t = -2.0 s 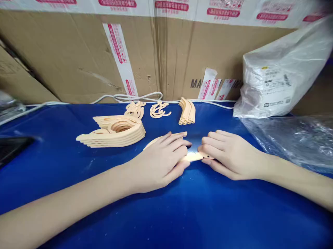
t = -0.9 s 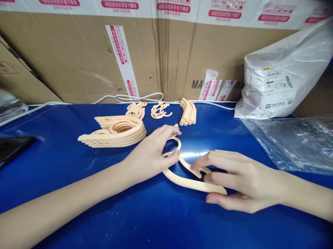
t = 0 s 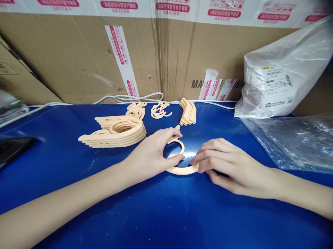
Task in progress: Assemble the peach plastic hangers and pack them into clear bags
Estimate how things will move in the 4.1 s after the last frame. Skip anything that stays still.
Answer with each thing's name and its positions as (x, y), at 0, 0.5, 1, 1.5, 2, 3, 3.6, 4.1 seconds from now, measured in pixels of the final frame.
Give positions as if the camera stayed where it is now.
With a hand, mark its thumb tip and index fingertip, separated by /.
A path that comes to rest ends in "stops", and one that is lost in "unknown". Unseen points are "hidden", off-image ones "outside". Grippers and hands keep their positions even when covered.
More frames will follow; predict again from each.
peach folding hanger: (181, 158) (185, 156) (194, 164) (191, 174) (190, 152) (192, 153) (168, 125) (111, 120)
left hand: (183, 155)/(183, 138) (167, 147)/(185, 142) (176, 152)/(188, 146) (176, 185)/(191, 145) (186, 169)/(190, 133) (191, 173)/(189, 132) (170, 145)/(167, 112) (110, 129)/(107, 104)
right hand: (209, 169)/(200, 174) (209, 153)/(195, 155) (215, 153)/(193, 151) (214, 167)/(182, 163) (206, 149)/(210, 156) (208, 151)/(222, 161) (215, 134)/(210, 142) (208, 150)/(199, 144)

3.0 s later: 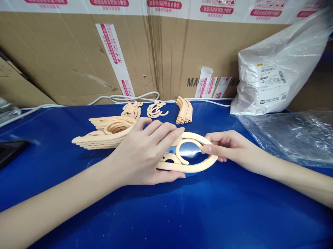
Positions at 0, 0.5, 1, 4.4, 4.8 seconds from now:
peach folding hanger: (185, 152) (159, 125) (103, 121) (107, 127) (106, 127)
left hand: (184, 172)/(182, 131) (161, 145)/(159, 111) (102, 130)/(99, 105) (86, 126)/(88, 117) (96, 114)/(90, 115)
right hand: (200, 149)/(215, 159) (207, 132)/(203, 141) (202, 149)/(194, 143) (200, 149)/(190, 143) (200, 149)/(190, 143)

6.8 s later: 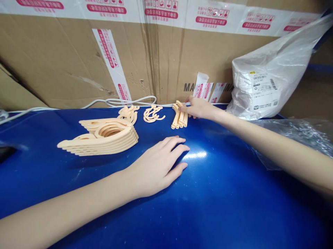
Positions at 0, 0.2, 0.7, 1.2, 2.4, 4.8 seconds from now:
long peach hanger arm: hidden hidden (195, 113) (196, 118) (176, 173) (181, 170)
long peach hanger arm: hidden hidden (185, 114) (188, 116) (175, 167) (179, 163)
left hand: (188, 165)/(190, 152) (187, 165)/(189, 152) (187, 165)/(189, 153) (186, 166)/(188, 153) (170, 176)/(163, 173) (152, 116)/(139, 115)
right hand: (178, 109)/(184, 104) (183, 107)/(185, 101) (190, 109)/(190, 105) (187, 111)/(192, 110) (180, 176)/(180, 173) (167, 113)/(165, 110)

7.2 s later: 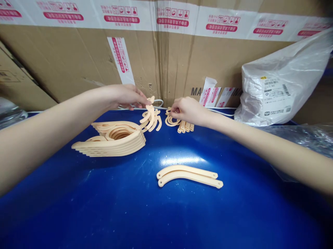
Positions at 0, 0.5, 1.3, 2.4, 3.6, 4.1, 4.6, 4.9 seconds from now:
peach hanger hook: (171, 114) (165, 144) hidden (164, 153) stops
small peach hanger clip: (149, 113) (162, 109) (180, 159) (185, 134) (193, 149) stops
small peach hanger clip: (148, 114) (153, 103) (192, 145) (187, 130) (194, 145) stops
left hand: (154, 105)/(148, 107) (163, 86)/(160, 102) (185, 143)/(178, 154) (190, 145)/(188, 143) (157, 162)/(166, 160) (160, 163)/(167, 161) (155, 161)/(166, 158) (152, 159)/(167, 158)
right hand: (171, 113)/(173, 115) (167, 154)/(173, 157) (188, 145)/(185, 144) (191, 135)/(190, 129) (203, 144)/(197, 142) (204, 144)/(199, 142) (206, 143)/(200, 140) (209, 139)/(201, 139)

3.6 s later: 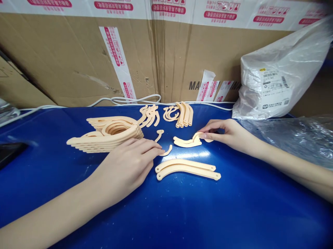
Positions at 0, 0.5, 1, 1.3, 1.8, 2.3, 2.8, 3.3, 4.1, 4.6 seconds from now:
peach hanger hook: (160, 145) (160, 145) (160, 145) (160, 145) (160, 145) (160, 145) (162, 147) (162, 145) (180, 154) (195, 136)
left hand: (153, 155)/(163, 153) (156, 156)/(164, 154) (151, 154)/(163, 151) (148, 153)/(163, 151) (148, 153)/(161, 153) (155, 154)/(160, 153) (161, 155)/(157, 156) (152, 150)/(150, 150) (154, 165)/(161, 162) (170, 172)/(165, 171)
right hand: (200, 137)/(194, 135) (201, 136)/(197, 135) (203, 136)/(198, 133) (206, 131)/(198, 132) (206, 131)/(197, 130) (204, 135)/(195, 132) (203, 136)/(195, 133) (203, 136)/(196, 133) (182, 155)/(189, 172) (192, 141)/(199, 150)

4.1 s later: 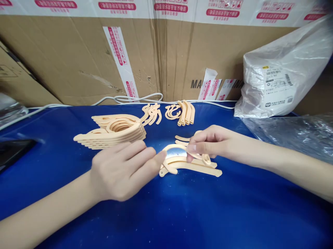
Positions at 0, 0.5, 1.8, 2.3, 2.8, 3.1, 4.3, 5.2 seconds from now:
long peach hanger arm: (190, 167) (190, 167) (158, 147) (146, 159) (150, 153) (155, 146) (165, 147) (166, 149)
peach hanger hook: (182, 149) (196, 133) (214, 110) (204, 123) (199, 125) (196, 131) stops
left hand: (157, 159)/(164, 157) (172, 167)/(167, 166) (170, 147)/(163, 157) (173, 159)/(163, 164) (172, 151)/(167, 157) (175, 147)/(171, 150) (179, 153)/(179, 153) (181, 155)/(181, 151)
right hand: (184, 149)/(191, 166) (194, 137)/(201, 146) (211, 116)/(208, 116) (201, 127)/(201, 131) (197, 132)/(195, 134) (194, 137)/(192, 137) (195, 133)/(192, 125) (195, 135)/(192, 129)

